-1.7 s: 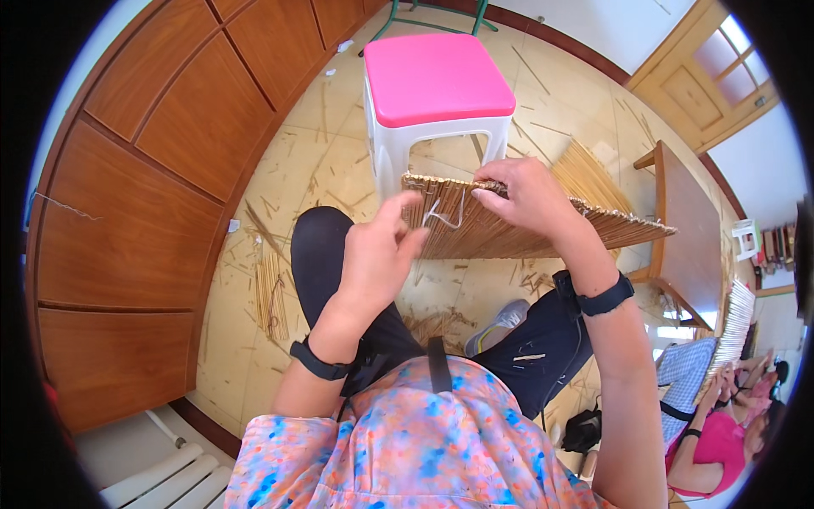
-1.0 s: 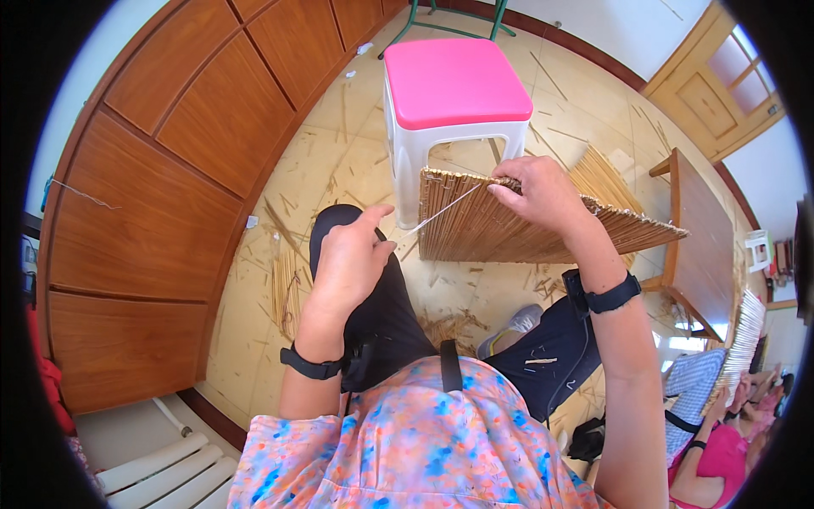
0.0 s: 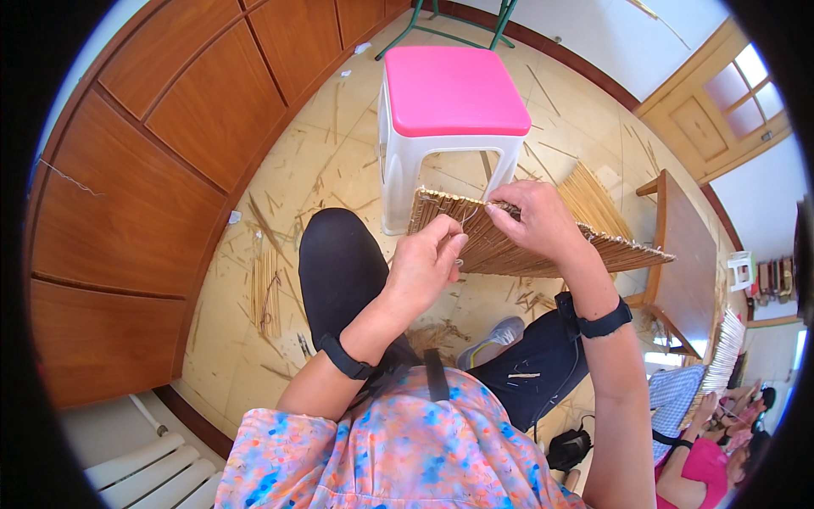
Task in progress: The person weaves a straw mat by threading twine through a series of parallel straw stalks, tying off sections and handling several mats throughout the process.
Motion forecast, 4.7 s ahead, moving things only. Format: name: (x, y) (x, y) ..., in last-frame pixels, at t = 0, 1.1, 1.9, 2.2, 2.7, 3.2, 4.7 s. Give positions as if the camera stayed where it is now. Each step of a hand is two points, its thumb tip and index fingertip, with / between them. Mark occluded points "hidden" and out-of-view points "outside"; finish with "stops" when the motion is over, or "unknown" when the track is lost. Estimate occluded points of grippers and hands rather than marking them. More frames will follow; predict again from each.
stitched straw mat: (521, 247) (521, 246) (522, 248) (520, 248) (519, 248) (532, 260) (525, 255)
needle with white twine: (466, 224) (472, 222) (472, 223) (472, 224) (473, 227) (470, 266) (465, 304)
left hand: (461, 238)/(460, 244) (461, 244)/(464, 231) (464, 245)/(465, 233) (464, 246)/(465, 235) (466, 249)/(467, 237) (461, 281)/(466, 272) (459, 311)/(462, 297)

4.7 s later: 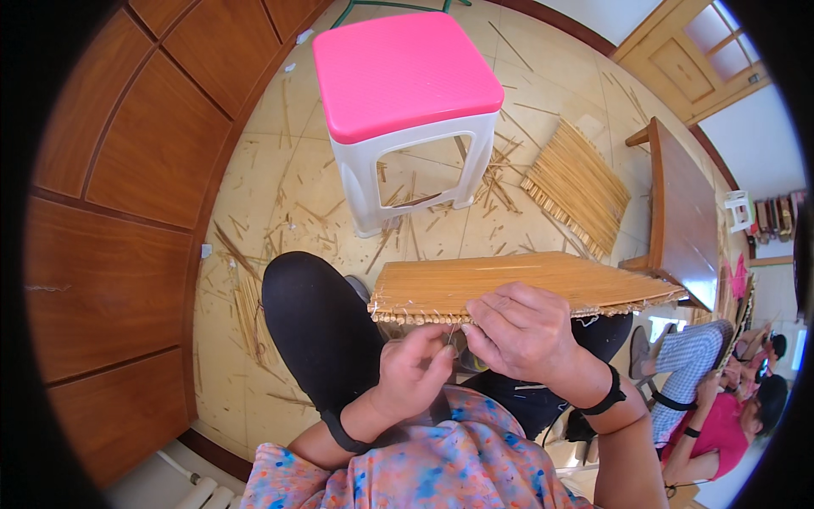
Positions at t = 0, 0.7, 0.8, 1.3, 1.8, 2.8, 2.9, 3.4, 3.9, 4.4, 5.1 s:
stitched straw mat: (515, 280) (515, 277) (515, 276) (518, 278) (524, 286) (551, 307) (554, 309) (565, 319) (570, 329) (564, 322) (574, 317)
needle with white twine: (452, 337) (448, 336) (448, 335) (449, 334) (450, 323) (453, 319) (457, 322) (499, 371) (508, 387) (502, 382) (453, 337)
left hand: (446, 347)/(447, 332) (446, 358)/(446, 325) (447, 358)/(448, 325) (447, 350)/(449, 327) (445, 338)/(448, 331) (444, 320)/(451, 328) (444, 321)/(452, 328) (387, 401)/(396, 388) (508, 384)/(501, 389) (496, 373)/(489, 378) (437, 265)/(438, 275)

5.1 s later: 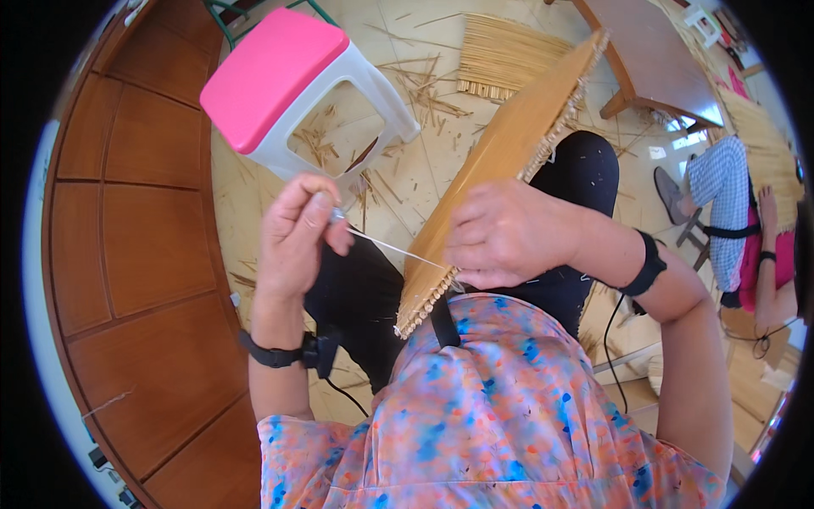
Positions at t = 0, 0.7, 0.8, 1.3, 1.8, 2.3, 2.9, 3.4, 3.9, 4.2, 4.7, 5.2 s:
stitched straw mat: (502, 165) (495, 154) (493, 156) (479, 166) (475, 169) (475, 167) (474, 167) (470, 162) (476, 162) (477, 161) (487, 163) (462, 145)
needle with white twine: (375, 242) (350, 239) (365, 242) (434, 263) (439, 269) (441, 270) (442, 271) (449, 276) hidden hidden hidden (370, 182)
left hand: (318, 190)/(328, 197) (310, 203)/(311, 203) (322, 215)/(325, 219) (397, 279)/(415, 262) (403, 273)/(418, 260) (405, 271)/(418, 259) (406, 271)/(417, 260) (410, 264)/(408, 260) (415, 271)/(412, 266) (407, 264)/(398, 256) (430, 274)/(422, 270) (344, 235)/(342, 223)
right hand: (464, 277)/(463, 259) (463, 272)/(450, 259) (470, 273)/(458, 260) (489, 275)/(466, 261) (483, 278)/(470, 262) (481, 278)/(471, 264) (480, 278)/(469, 265) (477, 273)/(463, 262) (474, 267)/(467, 259) (465, 265)/(463, 255) (462, 264)/(462, 253) (387, 180)/(378, 167)

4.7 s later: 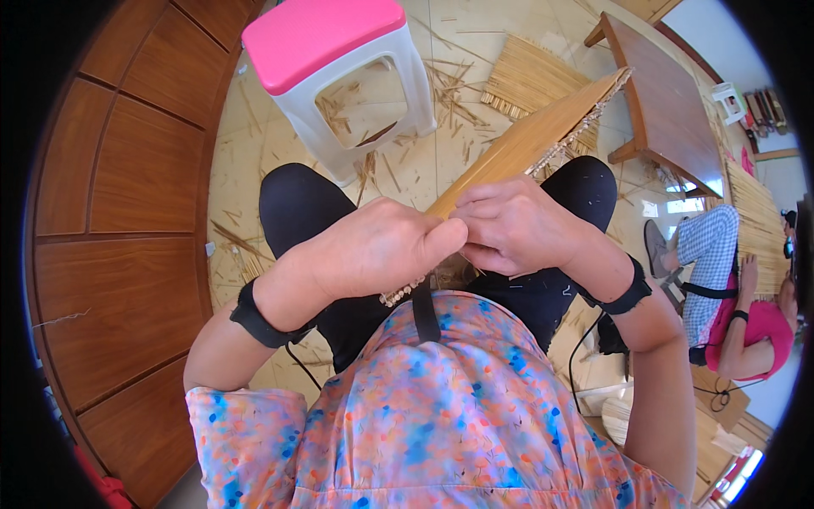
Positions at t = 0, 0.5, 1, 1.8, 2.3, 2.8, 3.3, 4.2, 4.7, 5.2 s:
stitched straw mat: (515, 159) (494, 139) (475, 127) (465, 125) (464, 113) (459, 115) (457, 115) (463, 124) (460, 131) (472, 145)
needle with white twine: hidden (398, 149) (386, 104) (385, 147) (391, 137) (393, 106) (394, 95) (402, 124) (407, 123) (410, 174)
left hand: (438, 247)/(431, 240) (365, 187)/(370, 171) (389, 141)/(389, 130) (367, 174)/(366, 178) (375, 152)/(377, 154) (392, 132)/(392, 122) (393, 122)/(391, 110) (400, 129)/(409, 127) (409, 142)/(414, 139) (406, 197)/(414, 193)
right hand: (467, 247)/(471, 235) (415, 151)/(409, 138) (400, 102)/(395, 94) (396, 87)/(396, 83) (400, 79)/(395, 67) (406, 80)/(403, 69) (408, 76)/(404, 66) (415, 94)/(412, 83) (418, 108)/(418, 98) (424, 158)/(428, 144)

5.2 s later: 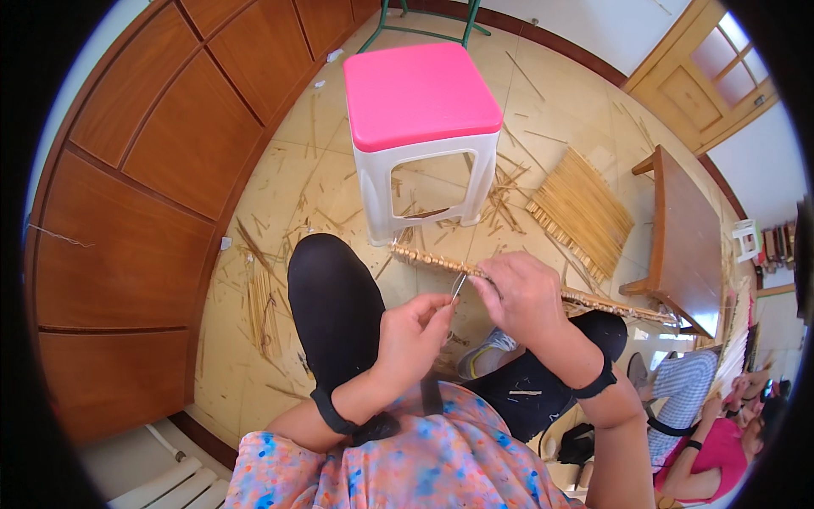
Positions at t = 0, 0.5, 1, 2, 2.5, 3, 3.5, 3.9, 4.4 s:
stitched straw mat: (521, 285) (518, 280) (520, 281) (537, 296) (536, 298) (538, 302) (541, 292) (556, 322) (581, 334)
needle with white twine: (458, 286) (457, 307) (462, 308) (454, 289) (456, 291) (459, 282) (463, 274) (493, 370) (502, 394)
left hand: (448, 306)/(455, 303) (447, 325)/(451, 319) (454, 324)/(458, 318) (448, 301)/(452, 303) (453, 299)/(454, 305) (455, 290)/(455, 296) (386, 257)/(376, 246) (467, 333)/(472, 335) (501, 367)/(497, 372)
right hand: (477, 281)/(486, 271) (480, 299)/(488, 288) (481, 305)/(488, 286) (475, 293)/(482, 283) (472, 290)/(481, 285) (470, 294)/(482, 292) (473, 272)/(482, 268) (506, 355)/(515, 346) (511, 389)/(518, 377)

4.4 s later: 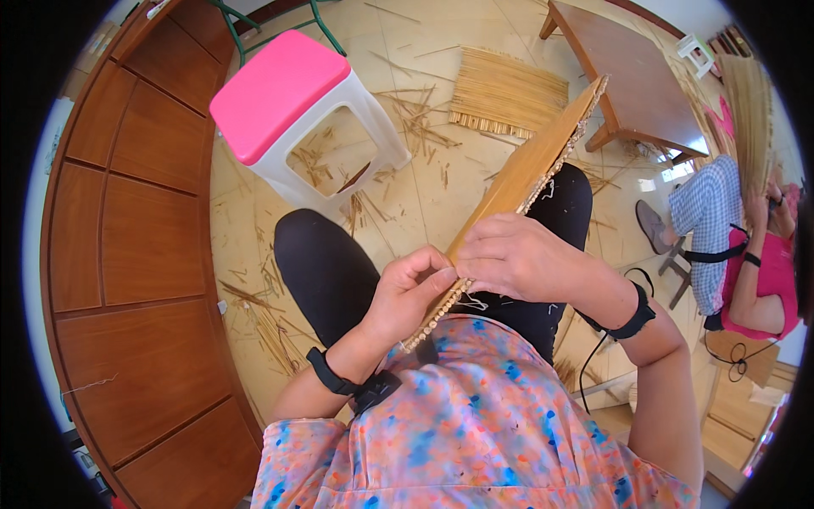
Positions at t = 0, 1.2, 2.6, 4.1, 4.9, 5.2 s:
left hand: (454, 273)/(454, 280) (452, 274)/(441, 296) (407, 260)/(408, 288) (450, 280)/(443, 299) (449, 277)/(451, 282) (441, 276)/(439, 285)

